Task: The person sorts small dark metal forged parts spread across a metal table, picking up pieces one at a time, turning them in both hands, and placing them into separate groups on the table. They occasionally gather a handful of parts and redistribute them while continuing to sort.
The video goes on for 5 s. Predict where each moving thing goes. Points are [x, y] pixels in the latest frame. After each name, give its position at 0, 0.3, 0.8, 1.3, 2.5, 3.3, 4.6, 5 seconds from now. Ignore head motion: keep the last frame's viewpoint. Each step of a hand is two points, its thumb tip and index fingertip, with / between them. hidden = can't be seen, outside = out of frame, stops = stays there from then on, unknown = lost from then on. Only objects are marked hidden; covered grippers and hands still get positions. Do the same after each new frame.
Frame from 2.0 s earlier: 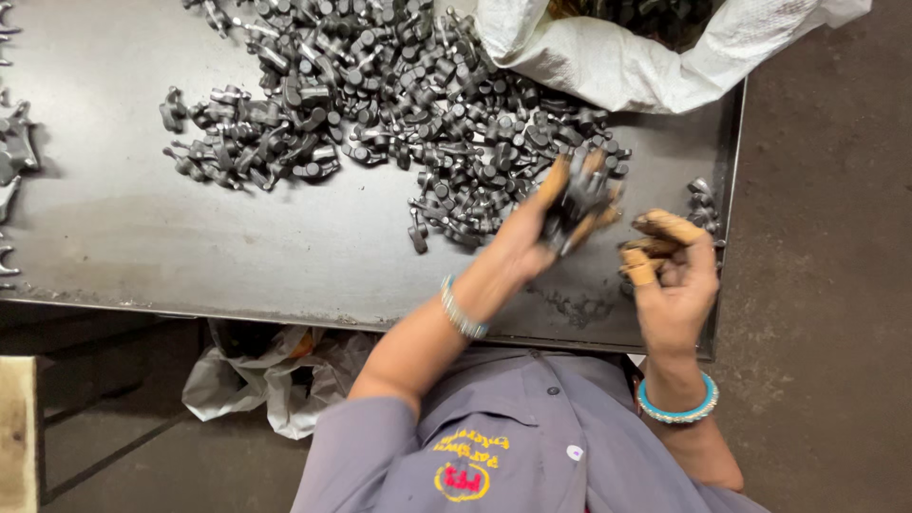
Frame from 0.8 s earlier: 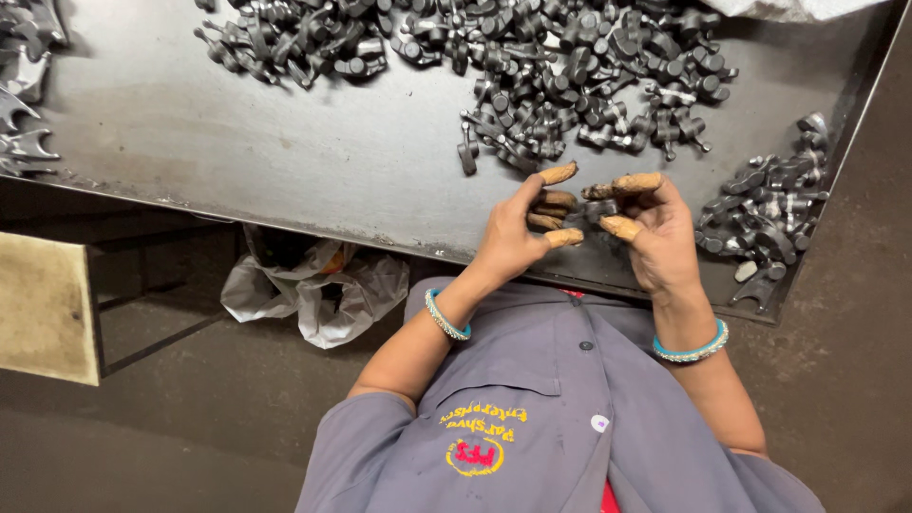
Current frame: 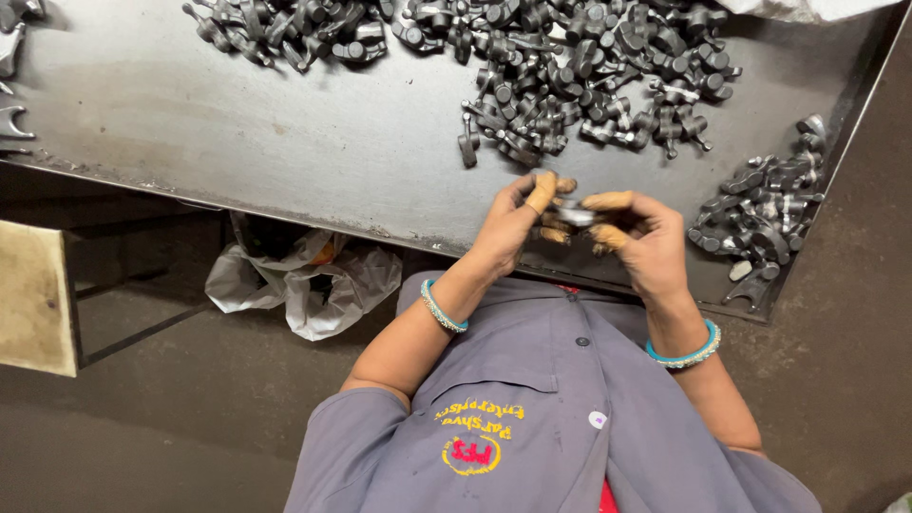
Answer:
dark forged rocker arm: [573, 215] [475, 169] [463, 163] hidden hidden hidden hidden hidden
dark forged rocker arm: [598, 131] [600, 129] [598, 206] [631, 207] [610, 226] hidden hidden hidden
handful of dark metal parts: hidden hidden hidden hidden [559, 248] [531, 227] [527, 215] [547, 225]
dark forged rocker arm: hidden hidden hidden hidden hidden [577, 188] [622, 221] [634, 212]
left hand: [548, 182]/[565, 188] [522, 169]/[502, 136] [506, 181]/[466, 133] [557, 212]/[528, 171] [572, 185]/[601, 211] [535, 207]/[551, 182] [514, 171]/[561, 193] [530, 176]/[577, 205]
right hand: [591, 228]/[593, 200] [591, 153]/[608, 107] [606, 223]/[606, 195] [649, 220]/[672, 194] [625, 222]/[624, 206] [639, 216]/[647, 181] [642, 226]/[635, 197] [644, 218]/[627, 197]

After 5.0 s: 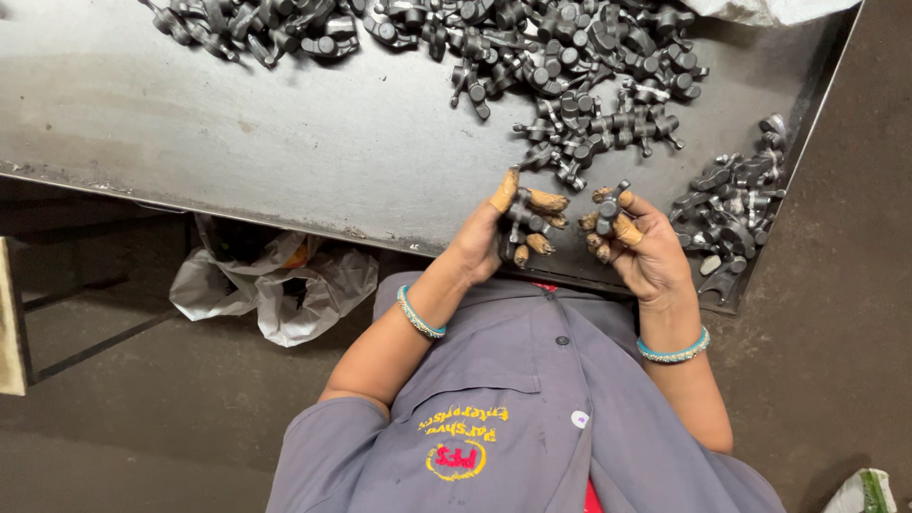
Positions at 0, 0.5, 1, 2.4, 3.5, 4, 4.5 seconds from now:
dark forged rocker arm: hidden hidden hidden hidden hidden [591, 157] [596, 190]
left hand: [507, 175]/[553, 203] [514, 183]/[556, 202] [516, 179]/[561, 201] [519, 182]/[559, 190] outside [531, 187]/[547, 109] [523, 195]/[535, 129]
right hand: [618, 215]/[601, 194] [591, 170]/[591, 126] [625, 206]/[635, 180] [636, 204]/[633, 181] [579, 177]/[599, 132] [584, 185]/[589, 171] [593, 206]/[614, 182]

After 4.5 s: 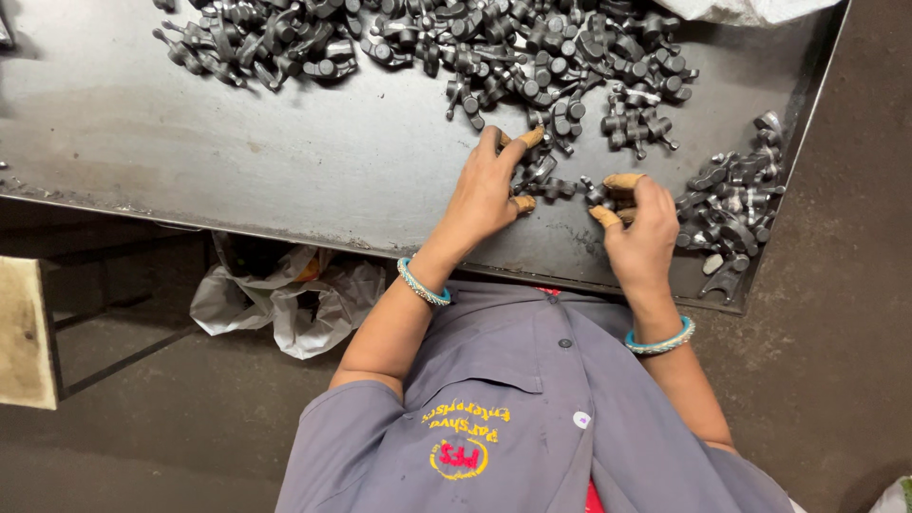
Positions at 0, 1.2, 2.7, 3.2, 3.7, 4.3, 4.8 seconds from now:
dark forged rocker arm: [598, 194] [508, 206] hidden hidden hidden hidden hidden
handful of dark metal parts: hidden hidden [545, 235] [534, 225] [529, 225] [553, 170] hidden
left hand: [526, 201]/[534, 136] [493, 168]/[523, 182] [572, 218]/[581, 196] [530, 180]/[563, 199] [514, 175]/[557, 196] [553, 118]/[583, 126] unknown
right hand: [596, 210]/[616, 185] [589, 217]/[600, 196] [644, 203]/[616, 190] [606, 212]/[586, 180] [613, 219]/[617, 194] [588, 178]/[606, 130] [576, 193]/[584, 161]

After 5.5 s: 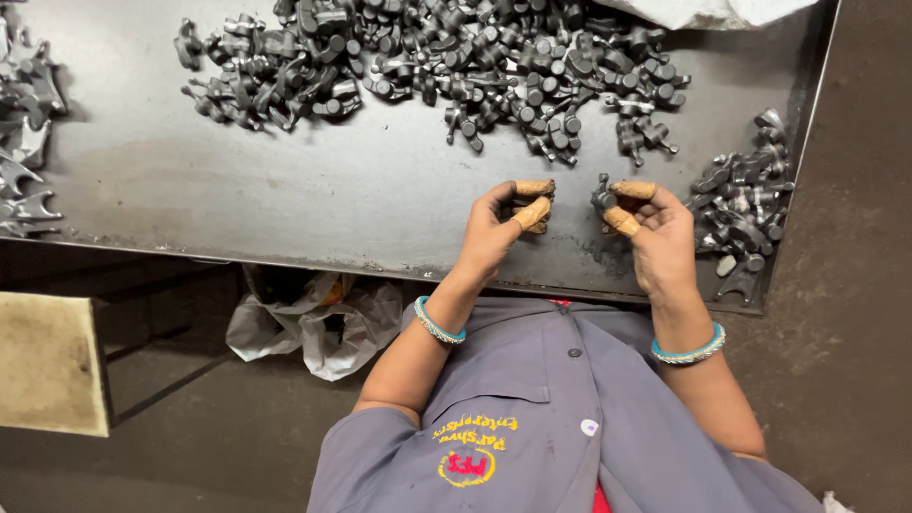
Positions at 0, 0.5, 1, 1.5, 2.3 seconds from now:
dark forged rocker arm: [604, 200] [564, 202] hidden hidden hidden
heap of dark metal parts: [271, 83] [271, 83] [271, 83] [268, 58] [430, 148]
left hand: [542, 204]/[548, 187] [549, 174]/[576, 175] [367, 87]/[242, 62] [317, 106]/outside [449, 176]/[402, 102]
right hand: [611, 209]/[617, 185] [583, 207]/[584, 184] [486, 156]/[479, 115] [350, 125]/[288, 30] [504, 161]/[449, 123]

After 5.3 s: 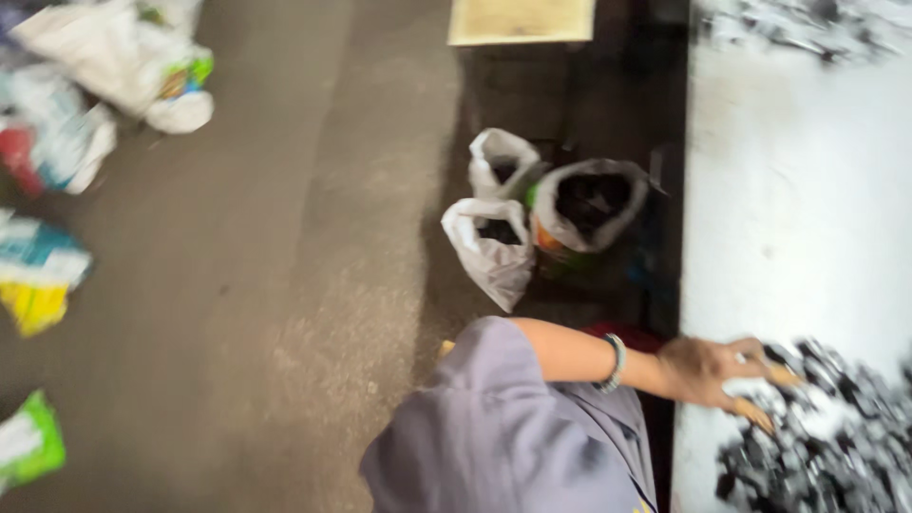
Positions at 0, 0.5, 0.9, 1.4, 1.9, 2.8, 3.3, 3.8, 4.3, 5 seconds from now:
dark forged rocker arm: hidden hidden hidden outside outside outside [603, 508] hidden hidden hidden
handful of dark metal parts: hidden hidden hidden hidden hidden hidden hidden [608, 507] [611, 502] outside
left hand: [764, 424]/[779, 376] [625, 382]/[717, 335] [681, 362]/[742, 300] [697, 379]/[751, 323] outside/[680, 500] outside [662, 512]/outside outside [668, 507]/outside outside
right hand: [771, 457]/[836, 460] outside outside outside outside outside outside outside outside outside

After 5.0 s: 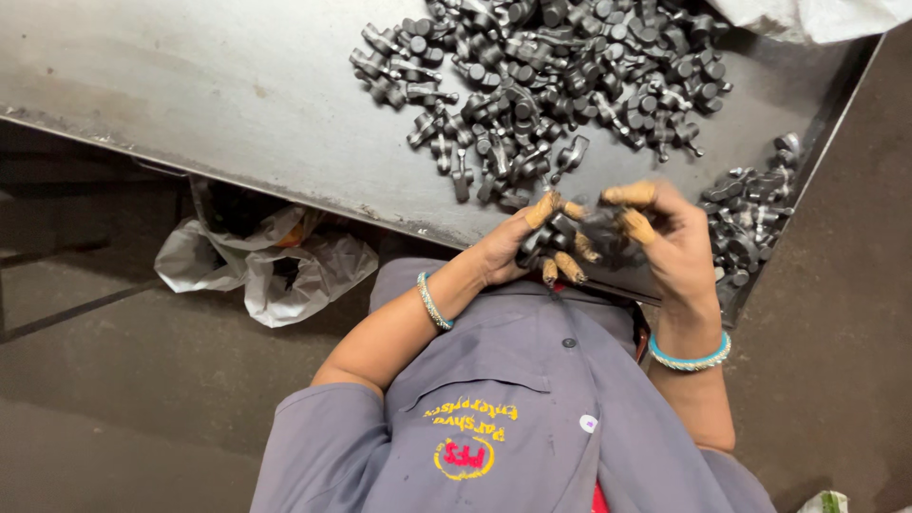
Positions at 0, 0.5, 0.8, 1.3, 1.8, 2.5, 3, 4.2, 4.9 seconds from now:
dark forged rocker arm: [570, 155] [589, 178] [638, 202] hidden hidden hidden hidden hidden hidden
handful of dark metal parts: [547, 239] [544, 239] [545, 238] [547, 238] [539, 247] [544, 245] [546, 251] [550, 240] [648, 32]
dark forged rocker arm: hidden hidden hidden hidden [628, 170] [630, 224] hidden hidden hidden
dark forged rocker arm: hidden hidden hidden hidden hidden hidden [650, 158] [616, 214] hidden
left hand: [547, 195]/[589, 220] [541, 194]/[584, 220] [541, 198]/[583, 220] [539, 197]/[583, 214] [541, 205]/[572, 227] [547, 212]/[581, 218] [546, 218]/[575, 212] [539, 220]/[561, 205] outside
right hand: [620, 214]/[614, 193] [592, 186]/[597, 165] [657, 205]/[647, 181] [615, 184]/[619, 166] [611, 174]/[625, 158] [651, 207]/[648, 188] [632, 163]/[647, 143] [638, 198]/[614, 188] [635, 174]/[646, 156]

